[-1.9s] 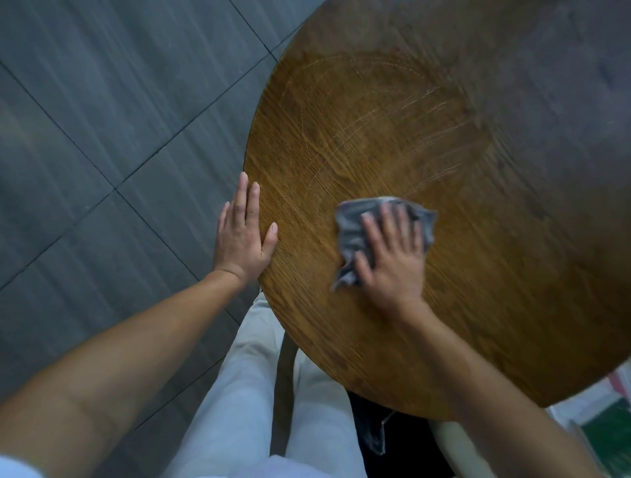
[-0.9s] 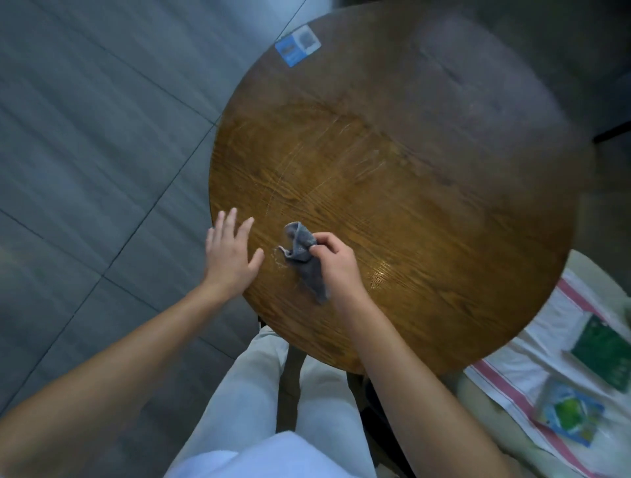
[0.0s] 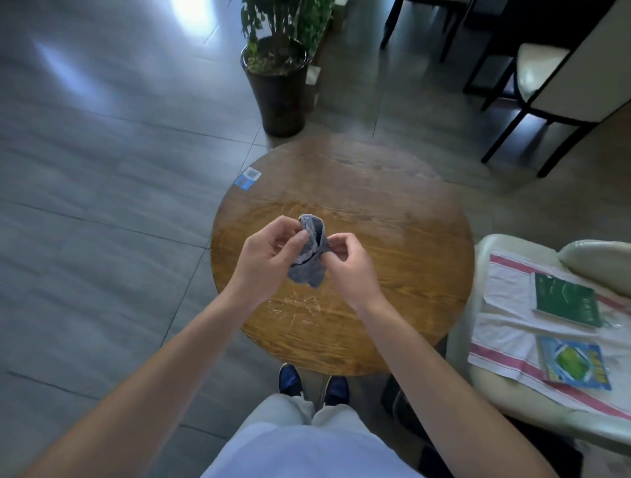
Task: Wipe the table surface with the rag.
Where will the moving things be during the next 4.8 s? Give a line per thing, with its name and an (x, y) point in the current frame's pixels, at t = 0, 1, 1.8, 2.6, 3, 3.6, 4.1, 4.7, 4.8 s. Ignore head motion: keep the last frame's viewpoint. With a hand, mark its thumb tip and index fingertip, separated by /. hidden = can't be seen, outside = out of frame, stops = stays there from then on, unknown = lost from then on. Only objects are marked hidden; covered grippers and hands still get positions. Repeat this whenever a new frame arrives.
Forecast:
gray cleaning rag: (310, 251) (261, 271) (316, 260) (291, 322) (299, 311) (342, 272) (327, 217) (283, 256) (305, 256)
left hand: (304, 233)/(307, 239) (246, 235)/(248, 240) (286, 245)/(286, 242) (283, 287)/(280, 287) (250, 273)/(248, 254) (244, 217)/(237, 202) (241, 216)/(237, 202) stops
right hand: (320, 250)/(324, 240) (312, 267)/(300, 286) (335, 271)/(333, 265) (321, 309)/(320, 307) (284, 316)/(304, 310) (333, 269)/(357, 266) (317, 208)/(338, 204) (274, 260)/(292, 246) (296, 257)/(317, 246)

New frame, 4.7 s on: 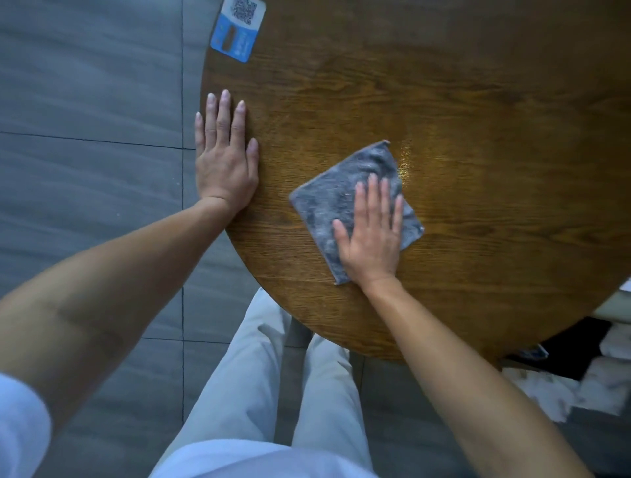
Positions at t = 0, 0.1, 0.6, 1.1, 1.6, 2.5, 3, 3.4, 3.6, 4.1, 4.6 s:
gray cleaning rag: (356, 207) (395, 203) (368, 99) (290, 222) (403, 228) (485, 244) (356, 304) (443, 265) (492, 214) (330, 305) (472, 286)
left hand: (252, 138)/(238, 100) (252, 138)/(236, 100) (241, 131)/(237, 105) (223, 141)/(220, 106) (235, 151)/(218, 115) (301, 208)/(294, 170) (299, 209)/(292, 171) (311, 202)/(309, 168) (317, 196)/(314, 163) (314, 198)/(313, 164) (323, 213)/(323, 179)
right hand: (340, 218)/(369, 184) (379, 207)/(415, 178) (337, 84)/(379, 55) (274, 236)/(286, 200) (385, 228)/(413, 197) (465, 242)/(502, 225) (342, 323)/(350, 294) (474, 271)/(471, 251) (495, 220)/(501, 200) (323, 328)/(325, 320) (489, 285)/(487, 282)

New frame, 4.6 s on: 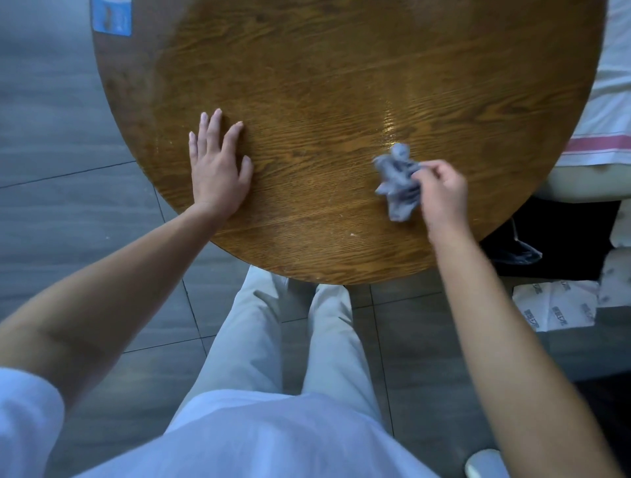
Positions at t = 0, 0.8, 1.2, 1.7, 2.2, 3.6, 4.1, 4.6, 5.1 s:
gray cleaning rag: (399, 182) (274, 295) (418, 147) (290, 263) (417, 145) (322, 156) (335, 252) outside hidden
left hand: (244, 155)/(236, 124) (242, 155)/(236, 124) (243, 156)/(236, 124) (240, 157)/(235, 125) (240, 157)/(235, 123) (225, 156)/(220, 124) (237, 165)/(226, 134) unknown
right hand: (415, 176)/(411, 173) (284, 299)/(282, 283) (421, 144)/(421, 129) (291, 269)/(291, 259) (422, 134)/(420, 131) (325, 144)/(324, 143) (333, 250)/(339, 246) unknown

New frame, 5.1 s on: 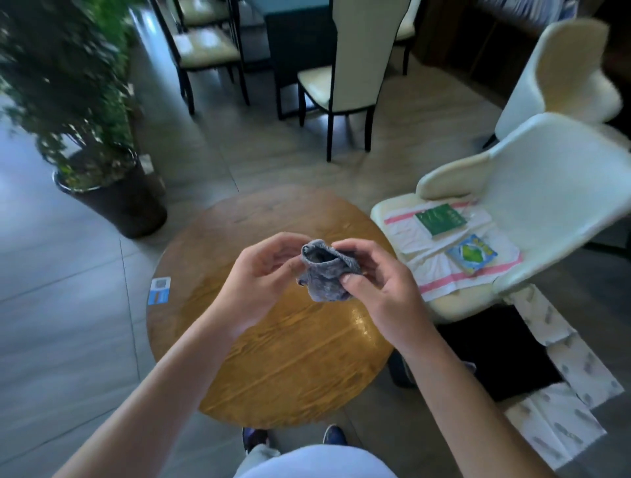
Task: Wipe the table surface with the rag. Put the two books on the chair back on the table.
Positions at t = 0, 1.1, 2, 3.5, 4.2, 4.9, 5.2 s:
gray cleaning rag: (327, 271) (359, 364) (533, 307) (378, 239) (358, 241) stops
left hand: (312, 258)/(321, 247) (406, 302)/(387, 302) (522, 282)/(510, 283) (351, 226)/(351, 226) (331, 228)/(326, 226) (341, 250)/(332, 236) (366, 227)/(359, 218)
right hand: (346, 277)/(335, 248) (377, 334)/(381, 310) (562, 302)/(578, 304) (393, 225)/(392, 222) (366, 218)/(364, 216) (369, 240)/(363, 229) (396, 222)/(392, 214)

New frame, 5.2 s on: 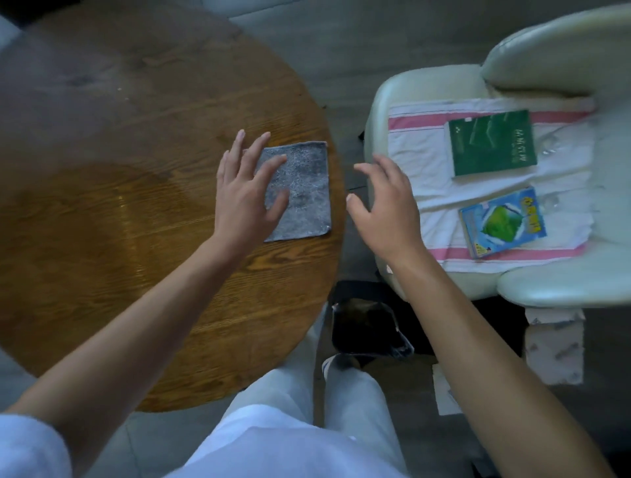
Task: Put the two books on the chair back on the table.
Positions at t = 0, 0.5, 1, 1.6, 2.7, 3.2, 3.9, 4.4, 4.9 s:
green book: (492, 143) (492, 143) (492, 143) (492, 143) (492, 143) (499, 148) (493, 154) (496, 152) (499, 154)
left hand: (285, 186)/(282, 157) (509, 339)/(521, 271) outside outside (495, 156)/(498, 131) (486, 145)/(495, 118) (481, 158)/(480, 128) (487, 155)/(483, 141) (508, 145)/(487, 142)
right hand: (351, 194)/(358, 166) (616, 438)/outside outside outside (539, 253)/(548, 254) (510, 239)/(520, 248) (491, 237)/(503, 255) (496, 233)/(494, 240) (496, 235)/(502, 234)

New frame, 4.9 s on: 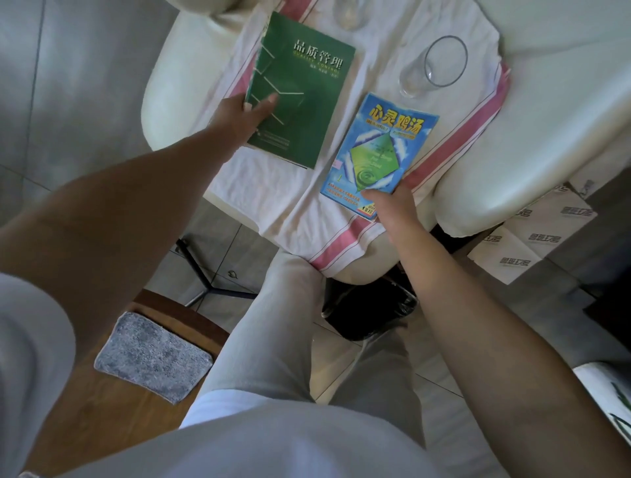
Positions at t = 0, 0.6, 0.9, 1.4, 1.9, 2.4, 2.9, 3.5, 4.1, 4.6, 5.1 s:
green book: (298, 90) (291, 104) (287, 160) hidden hidden hidden outside outside outside outside outside
blue book with yellow title: (379, 158) (376, 175) (411, 232) hidden hidden hidden outside outside outside outside (121, 448)
left hand: (279, 99)/(266, 104) (270, 126)/(260, 115) (270, 211)/(266, 191) unknown
right hand: (362, 194)/(368, 187) (380, 213)/(381, 196) (435, 288)/(431, 268) unknown

